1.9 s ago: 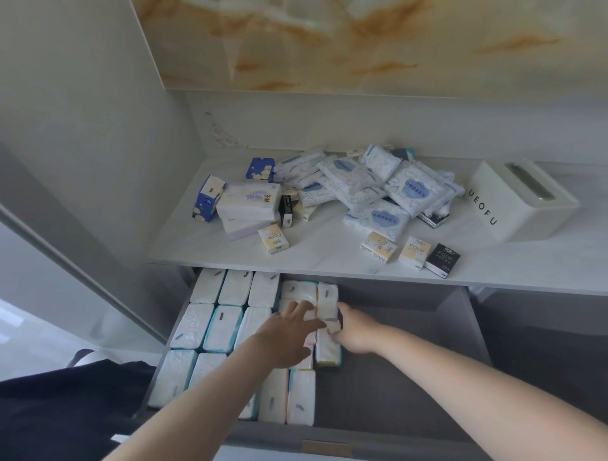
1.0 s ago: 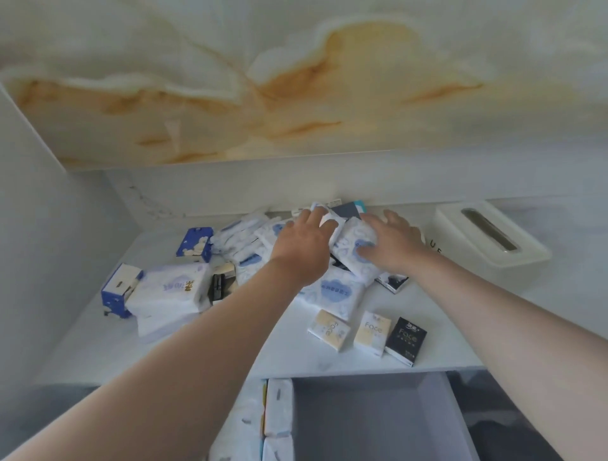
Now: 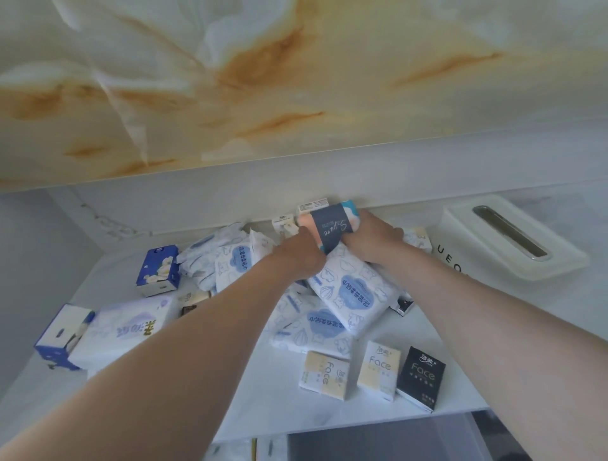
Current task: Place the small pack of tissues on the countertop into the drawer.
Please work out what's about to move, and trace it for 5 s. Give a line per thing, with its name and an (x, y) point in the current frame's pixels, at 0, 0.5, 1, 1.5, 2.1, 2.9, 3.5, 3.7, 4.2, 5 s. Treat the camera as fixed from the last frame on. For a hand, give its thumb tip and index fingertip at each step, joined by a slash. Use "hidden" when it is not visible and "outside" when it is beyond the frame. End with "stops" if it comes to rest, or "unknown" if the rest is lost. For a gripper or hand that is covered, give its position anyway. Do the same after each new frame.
navy, teal and peach tissue pack: (330, 225) (311, 231) (253, 397) outside outside outside stops
small cream tissue pack: (162, 390) (162, 390) (162, 390) (162, 390) (162, 390) (162, 390) (183, 415) (190, 429) outside (223, 455)
small cream tissue pack: (324, 375) (324, 375) (324, 375) (324, 375) (324, 375) (298, 398) (278, 416) (274, 426) outside (270, 449)
left hand: (316, 255)/(309, 238) (287, 230)/(279, 234) (223, 423)/(207, 399) outside outside outside/(188, 416) (161, 453)/(179, 394) (178, 456)/(178, 407) outside outside
right hand: (344, 234)/(347, 222) (334, 201)/(332, 220) (272, 387)/(271, 373) outside outside (312, 421)/(300, 381) (289, 441)/(270, 414) (277, 453)/(264, 421) outside outside/(270, 448)

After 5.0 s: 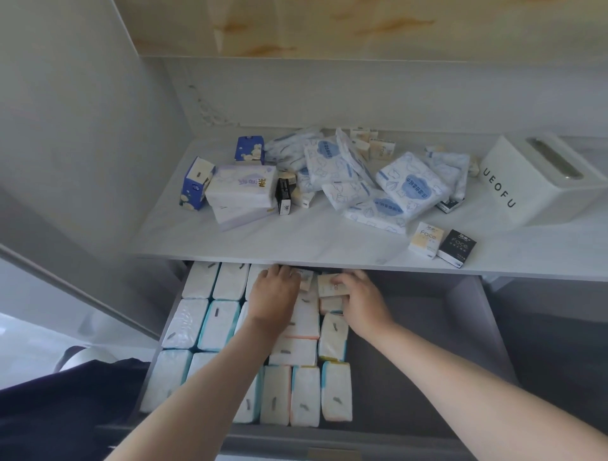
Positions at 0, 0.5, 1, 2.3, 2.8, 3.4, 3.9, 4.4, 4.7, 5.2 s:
small cream tissue pack: (332, 285) (325, 300) (305, 299) hidden hidden hidden hidden hidden hidden (294, 297)
small cream tissue pack: (427, 240) (427, 240) (427, 240) (409, 236) (430, 219) (445, 147) (424, 158) (425, 156) (432, 137) (332, 250)
small cream tissue pack: hidden hidden hidden hidden hidden hidden hidden (449, 161) (449, 146) (376, 207)
small black Face tissue pack: (457, 248) (457, 248) (457, 248) (420, 234) (444, 235) stops
left hand: (270, 311)/(284, 293) (286, 295)/(303, 265) (289, 324)/(295, 303) (405, 252)/(413, 221) (429, 224)/(424, 212) (439, 154)/(436, 146) (415, 163)/(414, 155) (416, 163)/(418, 154) (423, 151)/(424, 140) (321, 266)/(327, 247)
right hand: (348, 300)/(335, 281) (327, 314)/(334, 301) (310, 309)/(310, 292) (414, 241)/(409, 225) (474, 184)/(464, 173) (459, 160)/(460, 148) (446, 178)/(434, 150) (460, 178)/(454, 153) (469, 162)/(451, 133) (376, 227)/(362, 192)

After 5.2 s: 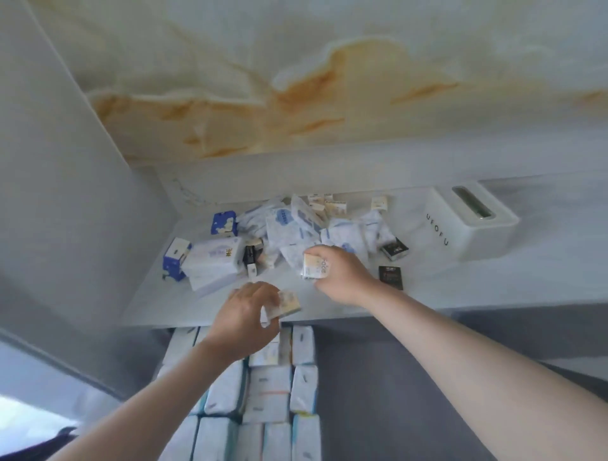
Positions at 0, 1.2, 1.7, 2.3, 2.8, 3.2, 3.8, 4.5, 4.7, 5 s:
small cream tissue pack: (281, 307) (265, 379) stops
small cream tissue pack: (316, 265) (289, 399) (281, 373) (261, 408) (269, 403) (265, 404) (265, 410) (263, 407) stops
small cream tissue pack: hidden hidden (266, 424) (275, 430) (259, 438) (253, 440) outside (249, 448) stops
left hand: (273, 322)/(275, 305) (243, 405)/(257, 370) (260, 426)/(259, 403) (251, 420)/(259, 395) (256, 447)/(260, 399) (255, 429)/(259, 404) (256, 454)/(255, 408) (255, 425)/(262, 393) (254, 362)/(259, 346) (238, 288)/(244, 265)
right hand: (317, 282)/(304, 253) (289, 419)/(271, 394) (262, 397)/(266, 360) (294, 449)/(271, 411) outside/(276, 410) (277, 425)/(283, 399) (276, 436)/(281, 435) (284, 408)/(274, 399) (283, 356)/(274, 356) (279, 275)/(268, 273)

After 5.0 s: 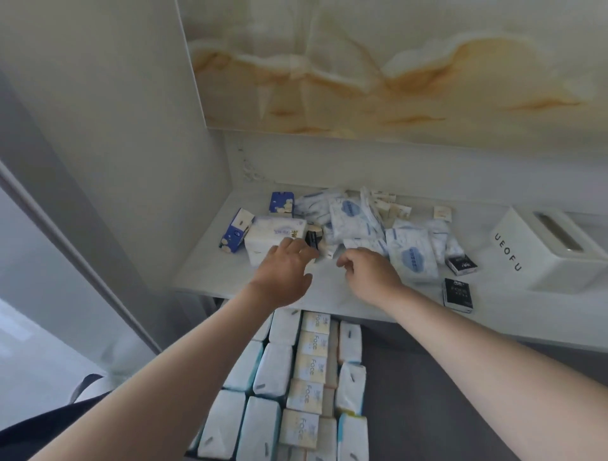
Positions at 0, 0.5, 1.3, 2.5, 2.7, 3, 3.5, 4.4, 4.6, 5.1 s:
pair of small cream tissue packs: hidden hidden (298, 222) (327, 198) (334, 194) (334, 186) (351, 187) (326, 202) (298, 251) (261, 341)
bunch of small cream tissue packs: (391, 207) (391, 207) (391, 207) (391, 207) (391, 207) (391, 207) (379, 203) (385, 187) (350, 246) (317, 357)
blue floral tissue pack: (237, 230) (222, 227) (208, 226) stops
white and lavender tissue pack: (271, 235) (244, 230) (238, 231) (250, 232) stops
left hand: (310, 271)/(318, 249) (294, 246)/(292, 230) (301, 234)/(300, 203) (338, 211)/(328, 196) (340, 207)/(334, 193) (340, 192)/(332, 180) (353, 192)/(350, 178) (335, 210)/(332, 193) (307, 261)/(302, 242) (261, 347)/(261, 326)
right hand: (352, 266)/(338, 262) (332, 241)/(321, 238) (302, 229)/(300, 210) (326, 222)/(336, 179) (362, 209)/(359, 185) (399, 187)/(393, 179) (375, 215)/(377, 192) (397, 204)/(376, 185) (363, 258)/(341, 238) (308, 353)/(312, 343)

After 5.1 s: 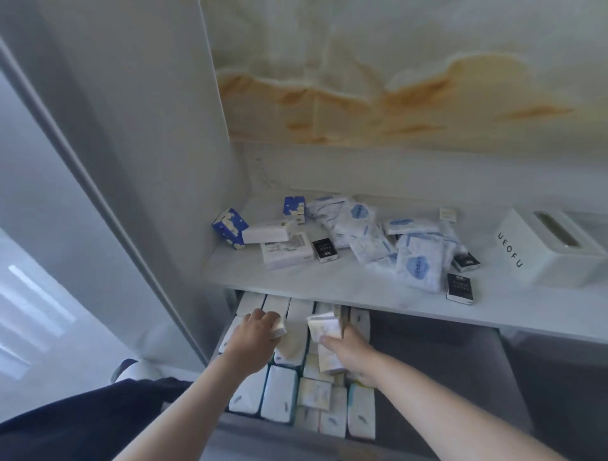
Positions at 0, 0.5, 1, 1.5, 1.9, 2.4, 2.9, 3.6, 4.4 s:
small cream tissue pack: (314, 394) (314, 394) (342, 393) (325, 418) (329, 420) (325, 423) (310, 438) stops
pair of small cream tissue packs: (277, 327) (305, 347) (312, 383) (307, 389) (312, 391) (309, 404) (305, 402) (308, 393) (318, 336)
bunch of small cream tissue packs: (326, 337) (331, 349) (326, 358) (326, 358) (326, 358) (326, 358) (326, 358) (322, 352) (360, 341)
left hand: (277, 332)/(277, 314) (297, 355)/(317, 321) (310, 400)/(310, 359) (306, 402)/(311, 375) (305, 400)/(311, 370) (307, 424)/(311, 385) (304, 432)/(307, 392) (303, 416)/(309, 386) (316, 346)/(315, 326)
right hand: (319, 338)/(323, 331) (323, 329)/(326, 328) (350, 392)/(354, 393) (336, 419)/(338, 417) (337, 420)/(340, 416) (324, 413)/(330, 404) (323, 436)/(331, 428) (332, 361)/(310, 330) (351, 355)/(360, 334)

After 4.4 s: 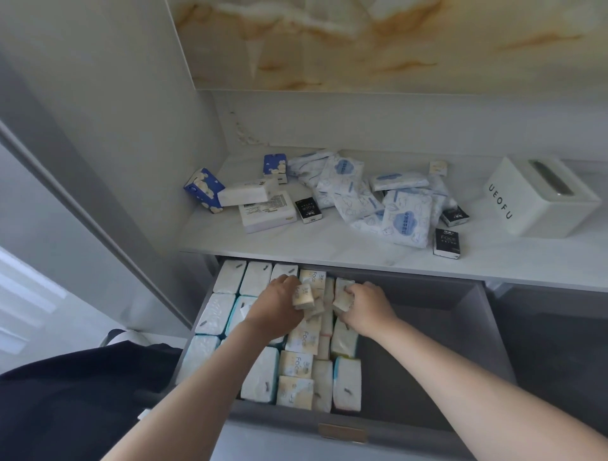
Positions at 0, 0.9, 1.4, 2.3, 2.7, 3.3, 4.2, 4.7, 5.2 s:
pair of small cream tissue packs: (303, 297) (278, 302) (302, 299) (307, 298) (302, 306) (311, 311) (322, 313) (334, 386) (329, 384)
bunch of small cream tissue packs: (343, 299) (306, 313) (339, 302) (340, 295) (334, 310) (341, 325) (337, 318) stops
left hand: (301, 306)/(300, 286) (277, 313)/(270, 293) (305, 309)/(298, 287) (311, 307)/(304, 287) (306, 315)/(299, 295) (323, 324)/(307, 301) (338, 332)/(324, 306) (315, 321)/(311, 318) (339, 356)/(320, 337)
right hand: (337, 314)/(346, 293) (302, 328)/(305, 309) (331, 322)/(345, 302) (335, 305)/(350, 306) (341, 330)/(333, 311) (349, 333)/(335, 321) (321, 314)/(320, 325) (343, 386)/(348, 379) (343, 341)/(337, 350)

